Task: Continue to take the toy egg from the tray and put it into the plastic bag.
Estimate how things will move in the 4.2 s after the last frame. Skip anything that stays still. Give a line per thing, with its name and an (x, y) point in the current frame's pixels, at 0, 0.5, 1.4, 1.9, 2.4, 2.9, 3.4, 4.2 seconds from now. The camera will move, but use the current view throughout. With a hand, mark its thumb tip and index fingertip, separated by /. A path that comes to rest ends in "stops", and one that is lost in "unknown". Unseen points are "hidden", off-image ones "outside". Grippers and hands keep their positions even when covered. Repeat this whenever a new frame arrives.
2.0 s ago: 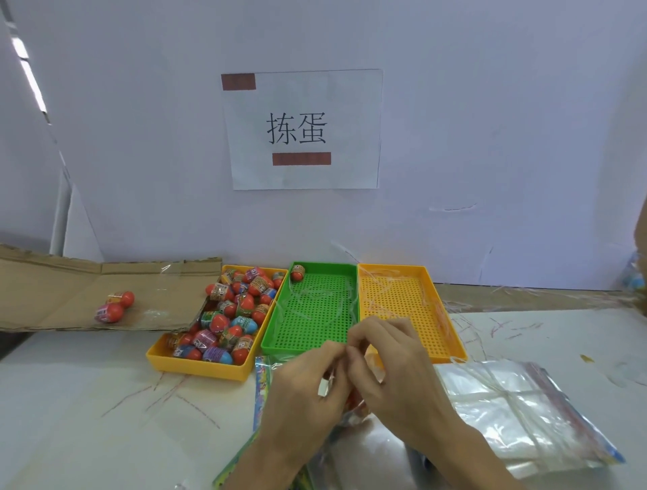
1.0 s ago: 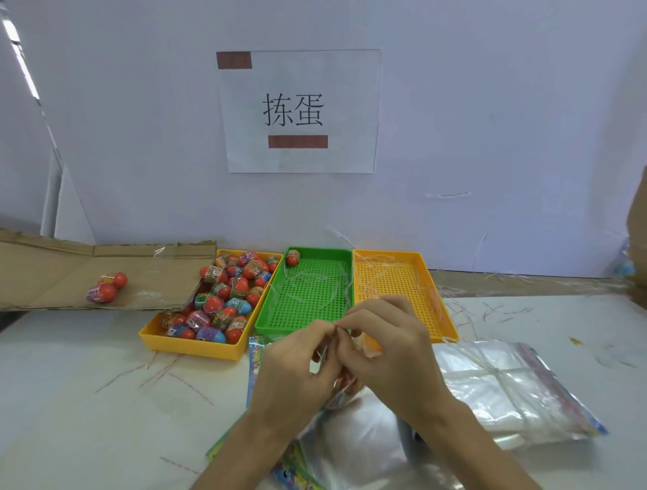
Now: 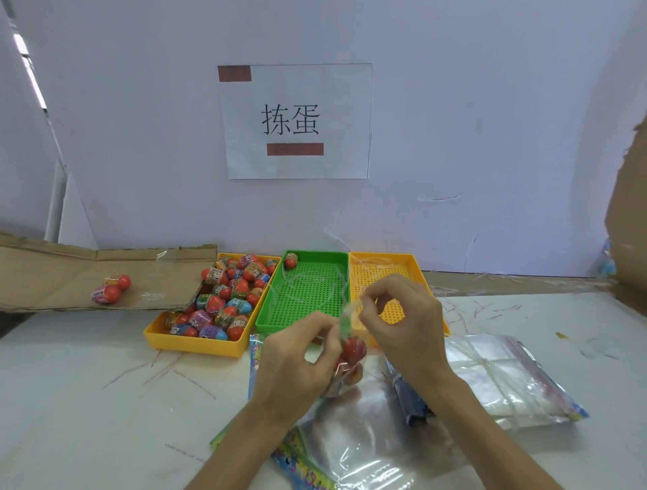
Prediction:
clear plastic bag filled with toy eggs: (344, 366) (310, 354) (298, 351) (307, 354) (312, 344) (332, 336) (329, 335) (340, 340)
thin clear peel-off strip: (351, 311) (382, 283) (386, 262) (394, 264) hidden hidden hidden hidden
left hand: (333, 324)/(338, 330) (279, 292)/(291, 296) (257, 290)/(269, 294) (273, 292)/(283, 297) (275, 286)/(292, 293) (331, 313)/(335, 307) (319, 304)/(333, 298) (317, 299)/(342, 294)
right hand: (367, 298)/(368, 304) (419, 272)/(415, 278) (407, 270)/(393, 269) (417, 261)/(410, 262) (323, 313)/(328, 319) (342, 306)/(353, 308) (346, 302)/(352, 300) (341, 304)/(331, 296)

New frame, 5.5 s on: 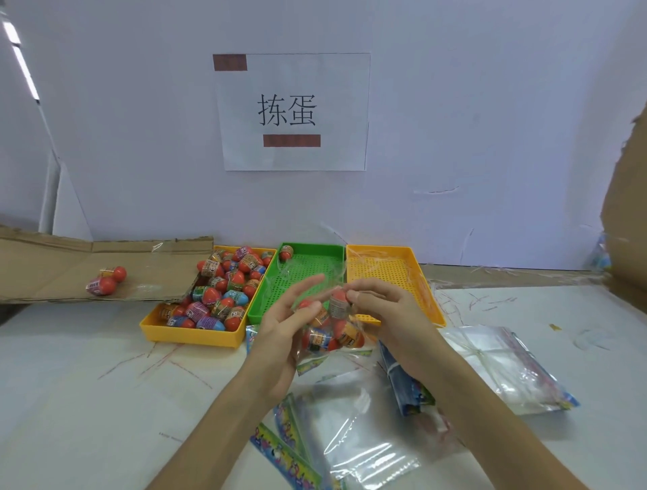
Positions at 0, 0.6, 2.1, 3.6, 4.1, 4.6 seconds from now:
clear plastic bag filled with toy eggs: (329, 328) (306, 303) (318, 311) (331, 329) (332, 330) (339, 334)
left hand: (322, 305)/(326, 276) (284, 284)/(288, 261) (300, 290)/(307, 267) (303, 296)/(324, 281) (305, 295)/(319, 292) (313, 297)/(322, 298)
right hand: (343, 296)/(340, 291) (337, 309)/(339, 310) (343, 293)/(344, 301) (346, 292)/(344, 289) (349, 289)/(336, 291) (355, 294)/(347, 301)

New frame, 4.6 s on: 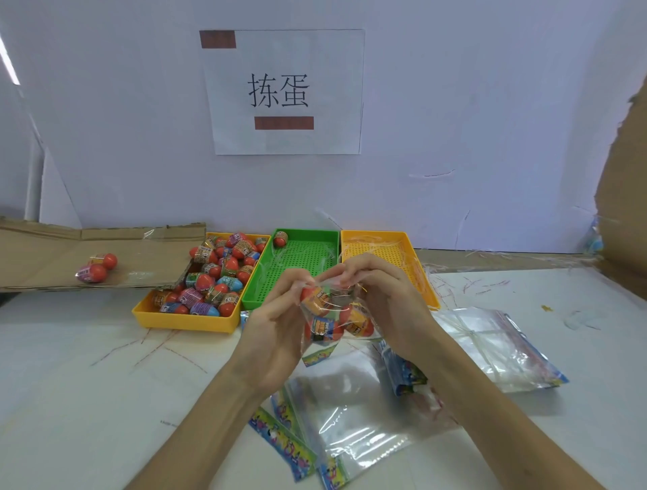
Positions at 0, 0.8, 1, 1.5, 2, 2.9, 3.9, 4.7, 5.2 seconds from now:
clear plastic bag filled with toy eggs: (334, 316) (338, 311) (338, 318) (338, 328) (335, 335) (335, 325) (312, 286) (306, 293) (302, 291)
left hand: (306, 280)/(316, 280) (344, 292)/(341, 277) (348, 309)/(347, 298) (353, 310)/(354, 303) (345, 312)/(346, 305) (305, 276)/(349, 298) (295, 268)/(289, 285) (284, 276)/(292, 280) (286, 272)/(287, 281)
right hand: (349, 277)/(341, 283) (353, 268)/(344, 259) (352, 272)/(342, 258) (341, 282)/(318, 267) (344, 293)/(311, 287) (352, 306)/(319, 298) (339, 269)/(342, 279) (336, 284)/(338, 293) (334, 286)/(336, 295)

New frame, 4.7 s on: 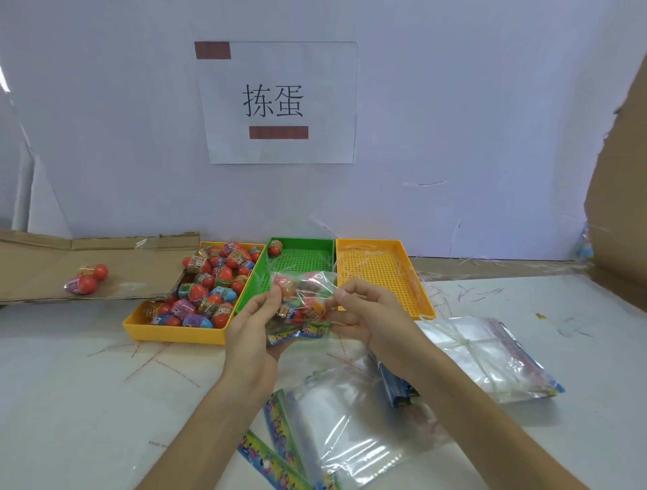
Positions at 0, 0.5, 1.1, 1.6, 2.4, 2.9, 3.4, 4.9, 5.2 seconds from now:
clear plastic bag filled with toy eggs: (301, 303) (297, 301) (300, 297) (301, 295) (323, 296) (331, 324) (316, 312) (327, 332) (333, 317)
left hand: (279, 286)/(287, 290) (281, 283)/(282, 291) (278, 286)/(286, 283) (274, 284)/(286, 277) (298, 298)/(309, 277) (317, 295)/(323, 292) (290, 286)/(298, 288) (308, 289)/(314, 285) (311, 293)/(302, 286)
right hand: (332, 294)/(334, 303) (330, 296)/(331, 305) (333, 291)/(335, 300) (328, 294)/(331, 304) (343, 285)/(333, 280) (330, 290)/(332, 300) (334, 277)/(323, 275) (325, 295)/(327, 298) (342, 285)/(338, 295)

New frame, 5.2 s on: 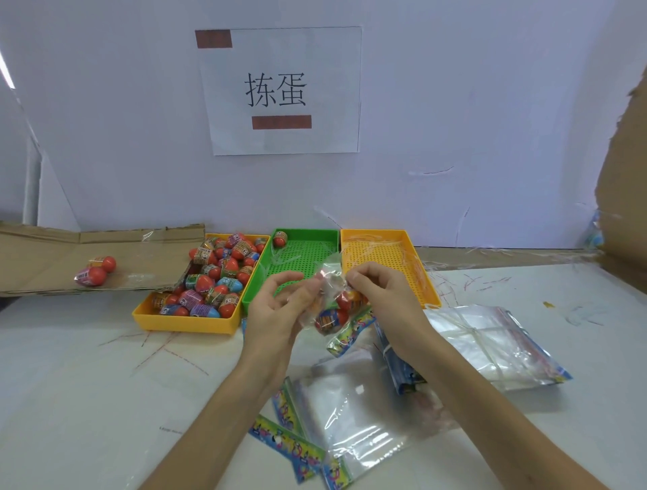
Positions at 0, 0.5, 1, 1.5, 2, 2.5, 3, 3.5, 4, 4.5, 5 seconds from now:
clear plastic bag filled with toy eggs: (338, 306) (340, 293) (334, 295) (330, 301) (328, 304) (327, 301) (320, 303) (322, 296) (323, 300) stops
left hand: (316, 282)/(307, 276) (319, 291)/(321, 296) (311, 286)/(322, 276) (312, 288)/(324, 284) (318, 293)/(317, 283) (311, 291)/(322, 285) (308, 295)/(326, 274) (308, 292)/(325, 270) (303, 281)/(319, 270) (326, 301)/(318, 276) (329, 300)/(308, 270)
right hand: (347, 274)/(343, 285) (367, 264)/(357, 277) (350, 273)/(327, 275) (346, 279)/(344, 283) (329, 275)/(316, 303) (337, 276)/(322, 292) (337, 286)/(314, 285) (333, 290)/(312, 284) (350, 261)/(349, 271) (353, 265)/(354, 276) (355, 265)/(354, 274)

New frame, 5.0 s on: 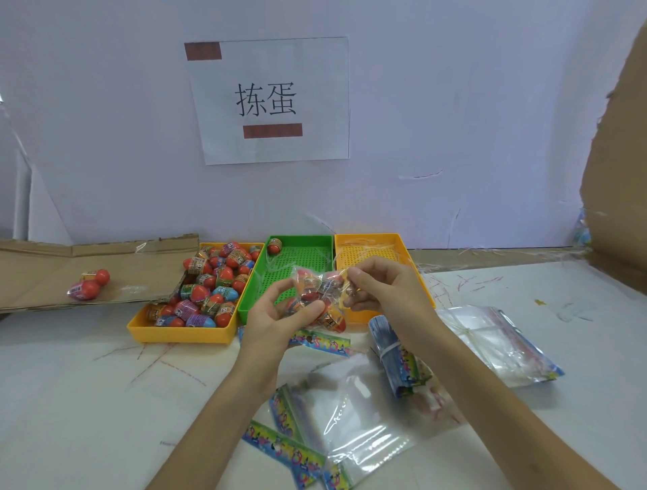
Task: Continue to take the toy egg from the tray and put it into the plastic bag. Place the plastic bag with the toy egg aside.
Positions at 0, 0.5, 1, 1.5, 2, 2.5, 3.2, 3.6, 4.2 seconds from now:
clear plastic bag filled with toy eggs: (321, 306) (320, 302) (332, 306) (350, 313) (345, 323) hidden hidden hidden hidden
empty clear bag with colorful header: (342, 416) (342, 416) (342, 416) (342, 416) (342, 416) (342, 416) (342, 416) (259, 416) (258, 414)
empty clear bag with colorful header: (313, 410) (313, 410) (313, 410) (313, 410) (313, 410) (313, 410) (313, 410) (245, 464) (192, 488)
left hand: (324, 305)/(303, 277) (299, 287)/(306, 285) (316, 304)/(326, 294) (318, 309)/(333, 296) (318, 309)/(333, 302) (311, 302)/(327, 309) (296, 299)/(306, 305) (265, 271)/(277, 273) (138, 235)/(162, 216)
right hand: (349, 270)/(348, 279) (337, 282)/(340, 293) (343, 280)/(357, 293) (375, 277)/(371, 277) (364, 285)/(374, 284) (532, 227)/(531, 225) (325, 387)/(312, 364) (255, 421)/(258, 379) outside

